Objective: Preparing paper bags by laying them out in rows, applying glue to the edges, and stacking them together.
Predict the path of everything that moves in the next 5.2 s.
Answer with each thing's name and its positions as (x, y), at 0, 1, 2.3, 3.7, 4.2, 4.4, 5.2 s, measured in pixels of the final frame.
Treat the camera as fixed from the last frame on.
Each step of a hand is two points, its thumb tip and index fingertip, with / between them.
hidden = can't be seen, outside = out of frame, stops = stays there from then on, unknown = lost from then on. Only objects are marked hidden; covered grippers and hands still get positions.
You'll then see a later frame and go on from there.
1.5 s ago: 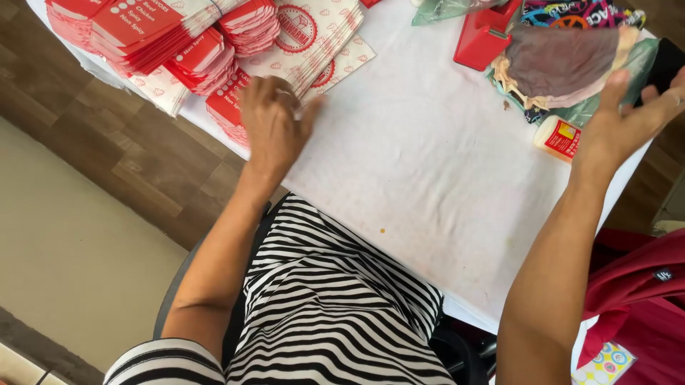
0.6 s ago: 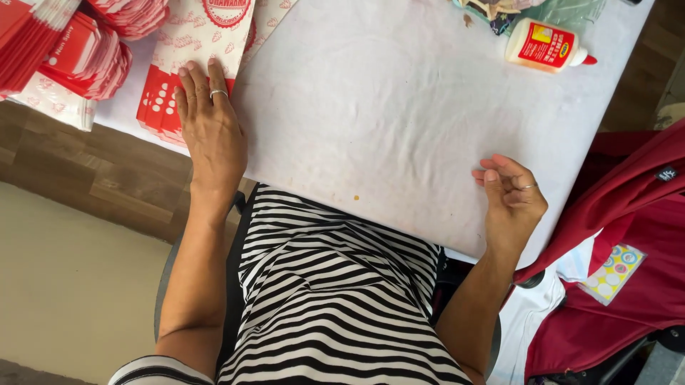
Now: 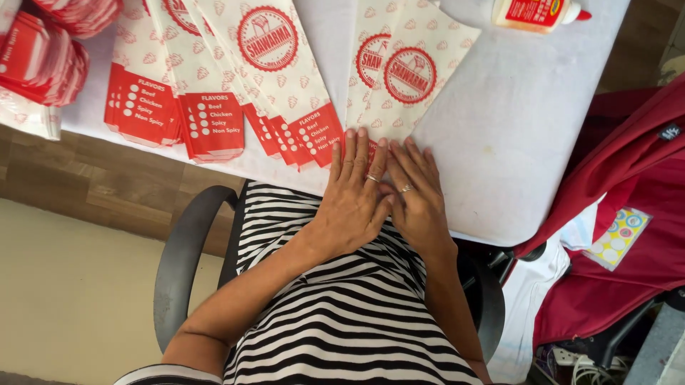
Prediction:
red and white shawarma paper bag: (405, 91) (448, 121) (466, 124) (540, 144) stops
red and white shawarma paper bag: (367, 80) (419, 103) (419, 103) (478, 127) stops
left hand: (397, 198)/(387, 142) (418, 221)/(423, 212) (422, 209)/(430, 199) (445, 229)/(447, 221) (444, 223)/(440, 219) (446, 216)/(442, 212) (437, 217)/(456, 205)
right hand: (384, 182)/(385, 152) (417, 220)/(428, 204) (431, 211)/(441, 212) (448, 227)/(460, 215) (452, 228)/(455, 224) (455, 221)/(461, 221) (511, 229)/(520, 216)

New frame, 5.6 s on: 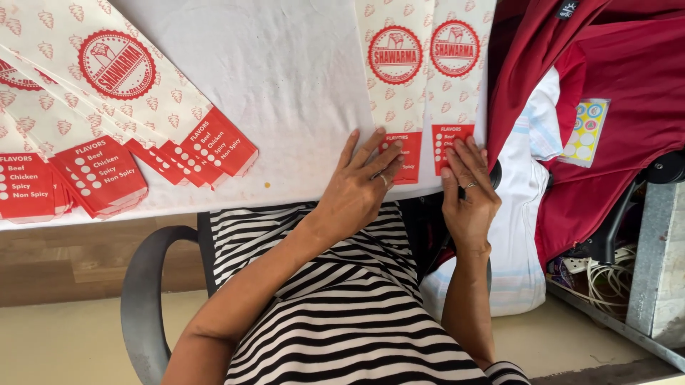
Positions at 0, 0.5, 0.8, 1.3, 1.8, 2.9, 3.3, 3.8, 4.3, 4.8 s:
red and white shawarma paper bag: hidden hidden hidden (241, 57) (299, 56) (305, 78) (331, 76) (329, 78) (330, 78) (362, 75)
red and white shawarma paper bag: hidden hidden hidden (189, 65) (229, 34) (239, 64) stops
left hand: (391, 181)/(402, 162) (402, 177)/(410, 148) (397, 178)/(407, 148) (285, 157)/(294, 124) (242, 102)/(249, 63) (332, 193)/(333, 183) (322, 188)/(323, 183) (329, 182)/(323, 178) (332, 179)/(347, 162) (365, 179)/(378, 165)
right hand: (444, 166)/(448, 149) (446, 164)/(449, 148) (440, 169)/(446, 152) (450, 169)/(460, 150) (311, 195)/(313, 153) (338, 197)/(337, 163) (340, 198)/(344, 183) (343, 186)/(347, 184) (375, 182)/(374, 169) (404, 174)/(410, 156)

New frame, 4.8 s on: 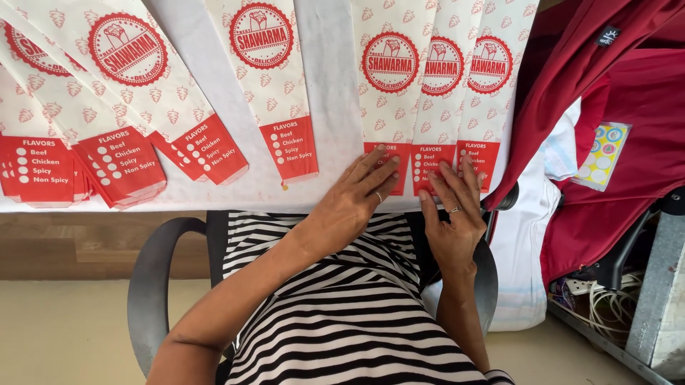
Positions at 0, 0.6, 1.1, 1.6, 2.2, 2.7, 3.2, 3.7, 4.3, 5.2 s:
red and white shawarma paper bag: (269, 63) (265, 66) (336, 87) (336, 86) (338, 89) stops
red and white shawarma paper bag: (148, 74) (148, 74) (148, 74) (148, 74) (148, 74) (148, 74) (249, 81) (269, 85) (289, 86) (288, 88)
left hand: (383, 190)/(397, 177) (287, 154)/(300, 121) (341, 176)/(354, 149) (339, 204)/(337, 198) (333, 191)/(333, 189) (318, 190)/(328, 188) (281, 192)/(298, 164) (296, 199)/(313, 178) (294, 187)/(296, 164) (284, 194)/(283, 193)
right hand: (423, 188)/(431, 171) (403, 198)/(408, 181) (375, 196)/(381, 176) (349, 205)/(351, 195) (347, 193)/(352, 191) (351, 190)/(350, 187) (352, 194)/(342, 182) (353, 193)/(340, 181) (330, 197)/(328, 180) (295, 195)/(302, 191)

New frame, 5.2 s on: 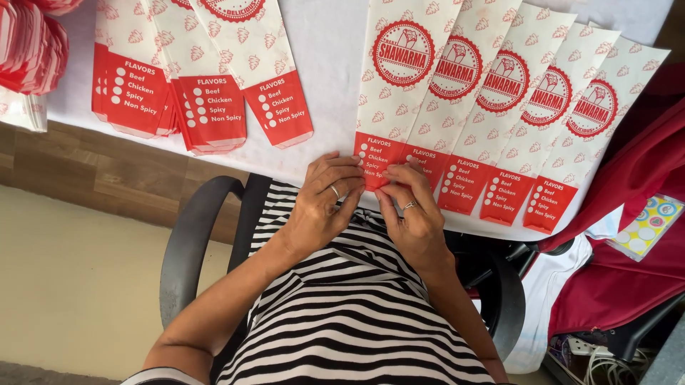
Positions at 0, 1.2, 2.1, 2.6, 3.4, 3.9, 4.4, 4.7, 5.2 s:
red and white shawarma paper bag: (246, 24) (341, 63) (340, 67) (341, 68) (347, 69) stops
red and white shawarma paper bag: hidden (242, 28) (242, 28) (242, 28) (287, 48) (278, 52) (274, 56) (275, 41) (283, 23)
left hand: (367, 185)/(365, 183) (340, 173)/(347, 151) (316, 179)/(313, 177) (293, 163)/(311, 158) (292, 155)/(285, 131) (262, 172)/(260, 157) (259, 167)/(258, 162) (261, 154)/(258, 147) (263, 150)/(265, 140)
right hand: (375, 188)/(383, 186) (385, 191)/(376, 176) (329, 183)/(331, 179) (338, 177)/(332, 172) (336, 182)/(323, 166) (269, 173)/(274, 162) (274, 167)/(279, 164) (280, 161)/(280, 158) (283, 154)/(280, 149)

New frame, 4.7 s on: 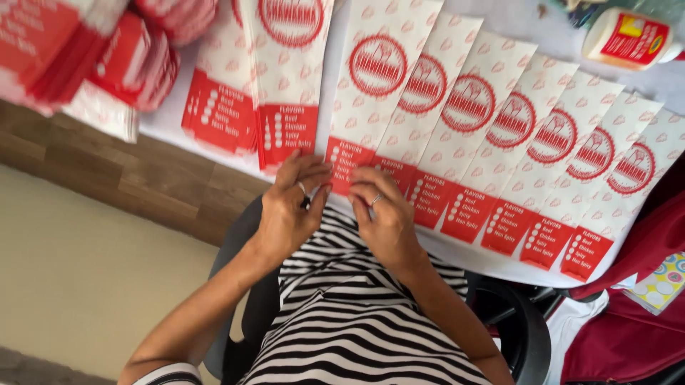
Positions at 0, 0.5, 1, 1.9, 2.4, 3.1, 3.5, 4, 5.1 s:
red and white shawarma paper bag: hidden hidden hidden (276, 29) (287, 39) (335, 73) (333, 70) (497, 38) (335, 83)
red and white shawarma paper bag: hidden hidden hidden hidden hidden hidden (301, 80) (232, 13) (270, 44)
loose stack of shawarma paper bags: (263, 53) (263, 53) (263, 53) (232, 51) (154, 90) stops
left hand: (332, 184)/(330, 177) (334, 180)/(338, 172) (308, 189)/(329, 182) (202, 123)/(200, 103) (189, 125)/(186, 107) (291, 164)/(288, 143) (271, 131)/(271, 111) (126, 78)/(96, 60) (287, 189)/(292, 182)
right hand: (348, 192)/(349, 189) (353, 186)/(351, 181) (347, 193)/(346, 187) (345, 198)/(342, 188) (346, 197)/(340, 187) (329, 197)/(329, 183) (337, 180)/(325, 171) (552, 182)/(560, 166) (327, 202)/(333, 190)

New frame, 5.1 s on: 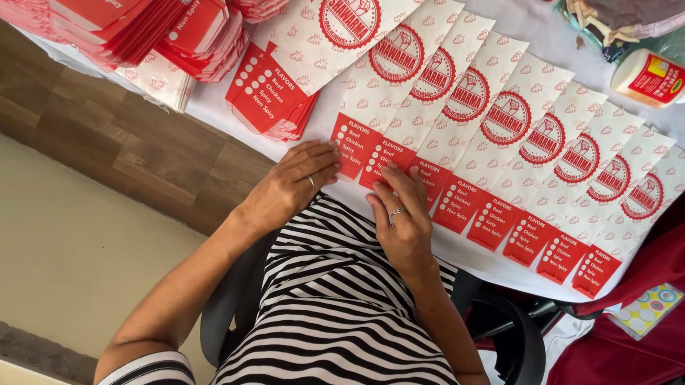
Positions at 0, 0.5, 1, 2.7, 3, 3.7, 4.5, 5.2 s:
white glue bottle with red nozzle: (653, 79) (653, 79) (653, 79) hidden outside (679, 357) (648, 340) (631, 333)
right hand: (366, 196)/(374, 184) (340, 183)/(349, 174) (343, 170)/(348, 169) unknown

